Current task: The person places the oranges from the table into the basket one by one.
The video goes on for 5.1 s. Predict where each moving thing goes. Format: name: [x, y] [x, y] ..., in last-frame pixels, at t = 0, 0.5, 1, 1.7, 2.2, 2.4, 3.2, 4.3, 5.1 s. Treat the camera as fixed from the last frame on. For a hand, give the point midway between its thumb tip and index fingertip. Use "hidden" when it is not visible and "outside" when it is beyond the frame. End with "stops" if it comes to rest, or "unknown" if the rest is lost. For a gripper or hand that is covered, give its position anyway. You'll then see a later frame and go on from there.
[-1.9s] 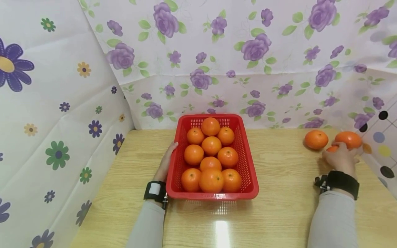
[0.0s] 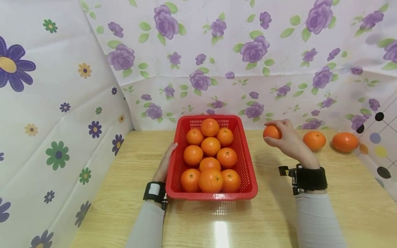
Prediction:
orange: [273, 134] [265, 131] [248, 128] [227, 135] [226, 137] [227, 138] stops
right hand: [261, 131] [253, 129] [236, 128] [217, 135] [215, 137] [215, 139] [217, 138] [245, 117] [285, 112]

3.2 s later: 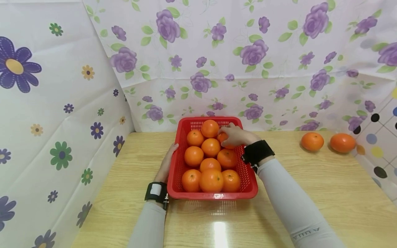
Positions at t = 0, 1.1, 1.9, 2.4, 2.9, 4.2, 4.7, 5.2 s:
orange: [313, 142] [313, 142] [313, 142] [313, 142] [313, 142] [312, 143] [312, 141] [303, 134]
right hand: [217, 139] [245, 118] [283, 113] [303, 116] [307, 126] [298, 141] [298, 140] [289, 132]

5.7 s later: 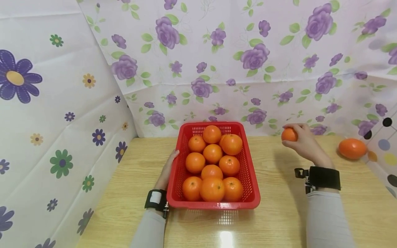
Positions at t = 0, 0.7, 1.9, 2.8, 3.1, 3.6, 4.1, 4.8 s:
orange: [291, 136] [273, 138] [240, 132] [204, 138] [201, 140] [196, 143] [195, 144] [191, 143]
right hand: [278, 134] [262, 137] [229, 134] [195, 142] [192, 142] [187, 144] [185, 143] [187, 136]

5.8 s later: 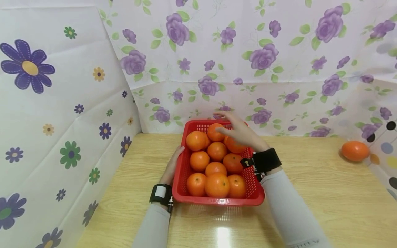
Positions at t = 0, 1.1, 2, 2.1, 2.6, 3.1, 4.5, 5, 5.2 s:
orange: [355, 151] [355, 151] [355, 151] [355, 151] [355, 151] [355, 149] [352, 146] [347, 146] [347, 146]
right hand: [212, 121] [274, 119] [321, 128] [328, 131] [338, 143] [336, 146] [341, 143] [333, 144] [333, 144]

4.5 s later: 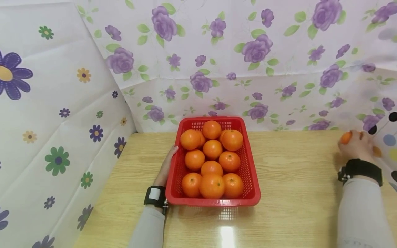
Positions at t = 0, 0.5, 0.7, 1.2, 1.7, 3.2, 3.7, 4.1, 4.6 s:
orange: [352, 141] [347, 141] [348, 141] [342, 137] [315, 133] [243, 128] [219, 140] [209, 150] [207, 154]
right hand: [341, 137] [333, 138] [334, 138] [327, 129] [301, 125] [233, 127] [211, 140] [202, 150] [200, 155]

